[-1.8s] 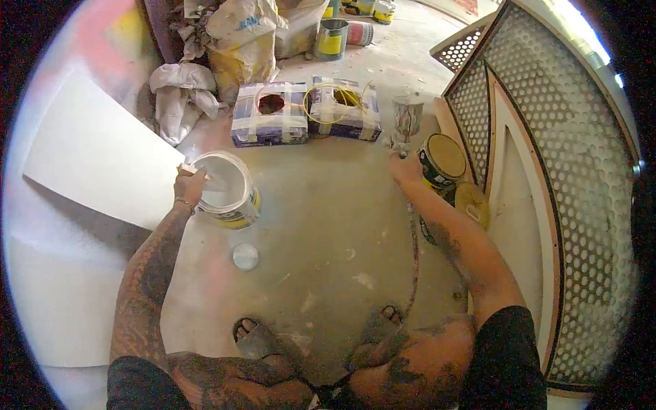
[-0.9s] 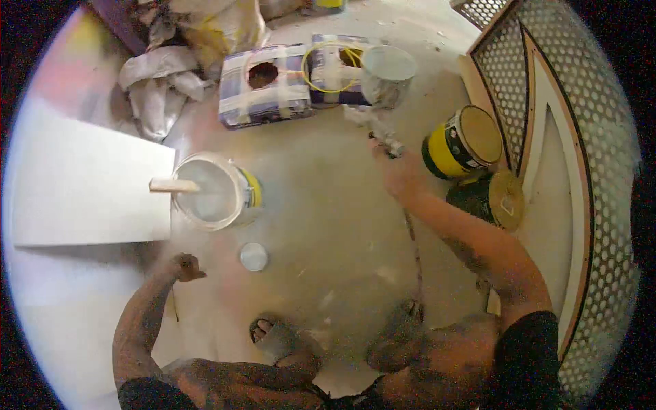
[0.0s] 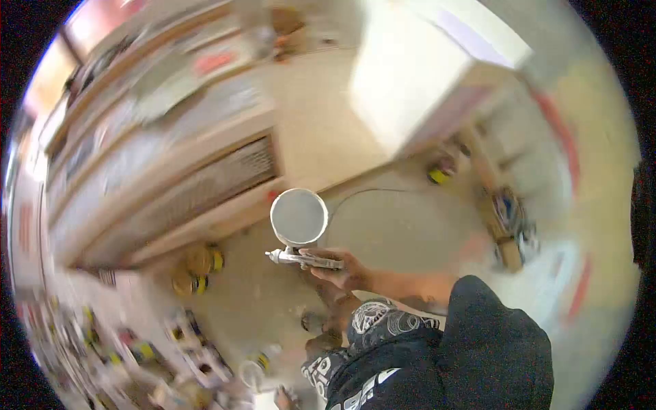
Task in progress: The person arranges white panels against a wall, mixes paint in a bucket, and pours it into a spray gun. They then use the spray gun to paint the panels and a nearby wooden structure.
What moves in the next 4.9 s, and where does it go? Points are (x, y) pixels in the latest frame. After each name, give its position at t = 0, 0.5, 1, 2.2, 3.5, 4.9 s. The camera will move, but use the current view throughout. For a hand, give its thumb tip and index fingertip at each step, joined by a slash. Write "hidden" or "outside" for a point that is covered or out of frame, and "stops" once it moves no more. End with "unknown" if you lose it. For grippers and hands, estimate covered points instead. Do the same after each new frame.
metal spray gun with cup: (300, 244) (565, 224) (633, 187) (582, 101) (568, 88) outside
air hose: (359, 193) (492, 278) (529, 275) (530, 139) (542, 117) (451, 29)
left hand: (278, 383)/(283, 385) (373, 298)/(357, 282) (478, 243)/(472, 242) (512, 100)/(510, 105) (531, 61)/(524, 60) (418, 2)/(417, 4)
right hand: (314, 271)/(302, 251) (560, 236)/(557, 225) unknown

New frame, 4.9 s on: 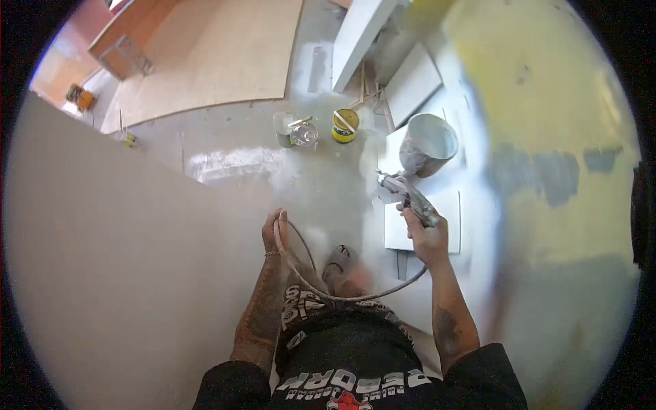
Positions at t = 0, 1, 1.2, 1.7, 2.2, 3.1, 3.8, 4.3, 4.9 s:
metal spray gun with cup: (413, 179) (285, 129) (282, 127) (281, 128) (280, 126) (279, 128) (254, 120) (251, 116) (248, 118)
air hose: (343, 299) (315, 181) (318, 177) (310, 179) (319, 194) (303, 174) (307, 192) (325, 187) (340, 184)
left hand: (280, 213)/(282, 210) (278, 170)/(282, 172) (276, 171)/(280, 174) (271, 172)/(277, 177) (278, 184)/(283, 187) (270, 168)/(276, 171) (261, 188)/(268, 188) (270, 200)/(277, 201) (292, 222)/(294, 225)
right hand: (408, 210)/(405, 205) (288, 132)/(292, 136) (285, 126)/(288, 132) (292, 126)/(288, 131) (292, 125)/(287, 130) (290, 126)/(288, 133) (257, 128)/(262, 124) (256, 127)/(262, 122) (252, 128)/(259, 123)

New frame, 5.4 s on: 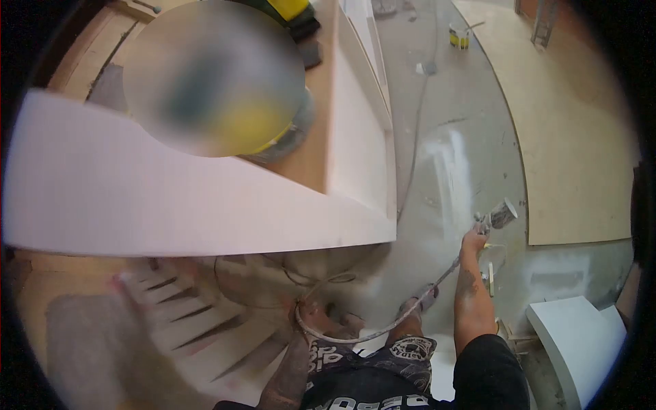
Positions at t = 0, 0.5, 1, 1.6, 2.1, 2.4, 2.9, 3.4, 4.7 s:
metal spray gun with cup: (494, 220) (465, 294) (314, 291) (172, 231) (152, 224) (132, 220) (132, 209) (123, 210) (130, 167)
air hose: (354, 341) (303, 327) (280, 347) (207, 301) (172, 287) (139, 279) (133, 268) (113, 257) (134, 194)
left hand: (298, 301)/(299, 296) (219, 295)/(226, 284) (194, 310)/(198, 306) (147, 312)/(149, 312) (143, 293)/(143, 293) (114, 275)/(115, 275) (108, 267)/(109, 266) (91, 254)/(92, 255) (123, 173)/(125, 171)
right hand: (477, 221)/(486, 230) (428, 287)/(440, 282) (299, 328)/(304, 324) (183, 247)/(179, 245) (161, 238)/(158, 231) (139, 236)/(139, 231) (135, 227)/(137, 226) (123, 223)/(125, 219) (131, 178)/(130, 172)

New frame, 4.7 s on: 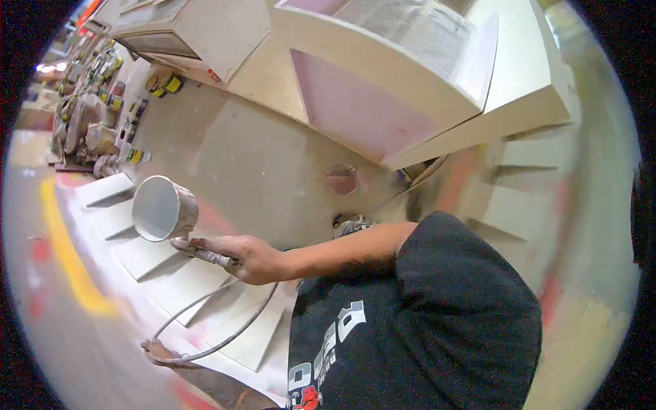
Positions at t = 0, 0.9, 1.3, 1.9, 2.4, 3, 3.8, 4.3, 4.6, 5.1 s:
metal spray gun with cup: (179, 231) (171, 212) (113, 91) (150, 133) (182, 144) (187, 150) (195, 150) (188, 150) stops
air hose: (226, 343) (210, 304) (142, 199) (164, 167) (186, 176) (206, 173) (209, 171) (201, 168) stops
white and yellow paint bucket: (133, 156) (133, 156) (133, 156) (133, 156) (138, 160) (150, 156) (151, 146) (145, 145) stops
wooden stir stick: hidden (149, 168) (149, 168) (149, 168) (150, 167) (148, 166) (155, 153) (151, 151) stops
left hand: (142, 345)/(139, 338) (129, 292)/(131, 289) (154, 243)/(151, 242) (163, 195)/(166, 197) (154, 162)/(153, 167) (152, 160)/(152, 164) (159, 152)/(155, 151) (153, 150)/(149, 148) stops
right hand: (227, 261)/(200, 243) (196, 256)/(183, 243) (119, 134)/(123, 130) (155, 142)/(155, 138) (186, 149)/(188, 146) (196, 149)/(194, 147) (204, 147)/(201, 146) (196, 149)/(192, 147) stops

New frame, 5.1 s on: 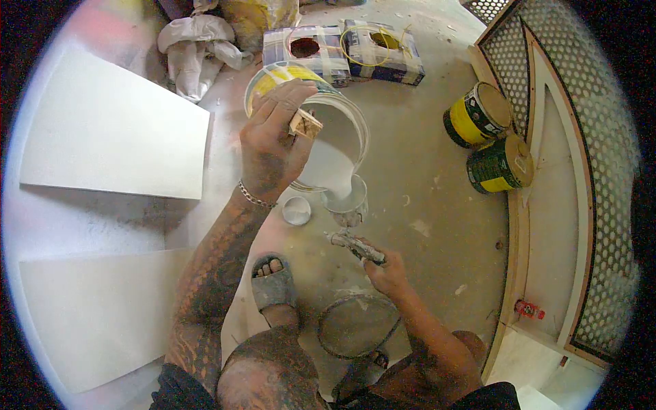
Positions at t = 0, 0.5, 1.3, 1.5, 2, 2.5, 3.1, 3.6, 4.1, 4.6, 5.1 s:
metal spray gun with cup: (348, 225) (353, 224) (398, 223) (432, 229) (488, 252) (433, 213) (360, 201) (367, 205) (370, 208) (438, 127) outside
air hose: (333, 352) (332, 352) (340, 360) (339, 356) (418, 348) (368, 354) (349, 352) (360, 356) (362, 356) (401, 287) (345, 74)
white and yellow paint bucket: (318, 128) (322, 127) (353, 133) (393, 148) (463, 159) (456, 154) stops
wooden stir stick: (304, 125) (308, 123) (290, 104) (340, 109) (440, 126) hidden hidden hidden hidden hidden hidden
round spray cup lid: (296, 211) (296, 211) (296, 211) (296, 211) (296, 211) (297, 205) (297, 198) (345, 158) (366, 173) (468, 80) hidden
left hand: (305, 121)/(311, 88) (310, 118)/(317, 86) (318, 110)/(307, 102) (358, 123)/(349, 119) (448, 139)/(439, 132) (326, 204)/(316, 170) (300, 208)/(296, 180) (352, 187)/(327, 133) (363, 208)/(347, 166) (361, 207)/(355, 161) (268, 268)/(290, 257)
right hand: (364, 263)/(361, 242) (368, 263)/(365, 241) (399, 269)/(400, 245) (417, 277)/(421, 261) (460, 293)/(469, 283) (422, 260)/(431, 243) (367, 250)/(363, 228) (373, 251)/(370, 226) (375, 255)/(369, 232) (427, 191)/(427, 184) outside

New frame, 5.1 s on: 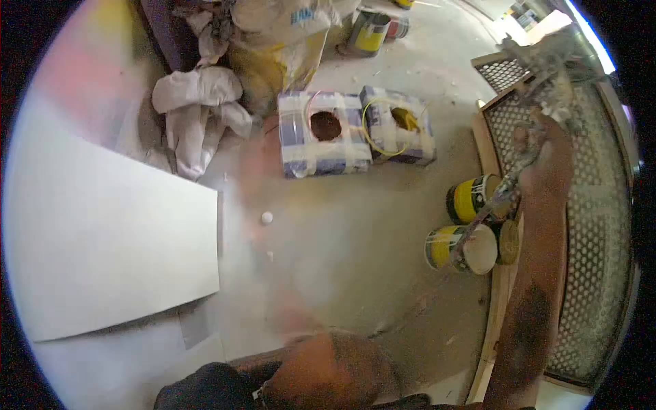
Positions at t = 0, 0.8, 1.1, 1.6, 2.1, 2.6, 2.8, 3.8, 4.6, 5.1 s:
metal spray gun with cup: (548, 87) (333, 101) (282, 128) (266, 175) (230, 154) (254, 162) (263, 159) (294, 28) (343, 40) (290, 142)
air hose: (436, 287) (380, 272) (376, 277) (385, 296) (382, 293) (388, 291) (384, 295) (382, 271) (378, 273) (394, 285)
round spray cup lid: hidden hidden (241, 85) (213, 148) (115, 50) (191, 116) (213, 137) hidden hidden (240, 96)
left hand: (335, 388)/(346, 374) (293, 285)/(289, 275) (297, 327)/(290, 316) (291, 346)/(288, 338) (286, 342)/(284, 337) (295, 350)/(295, 336) (295, 348)/(295, 335) (291, 342)/(289, 337) (291, 345)/(288, 338) (292, 341)/(291, 333)
right hand: (541, 111)/(536, 109) (345, 123)/(351, 135) (302, 142)/(317, 146) (297, 187)/(314, 186) (297, 178)/(304, 182) (298, 176)/(306, 167) (296, 179)/(303, 166) (302, 62)/(331, 76) (381, 101)/(376, 123) (316, 169)/(325, 166)

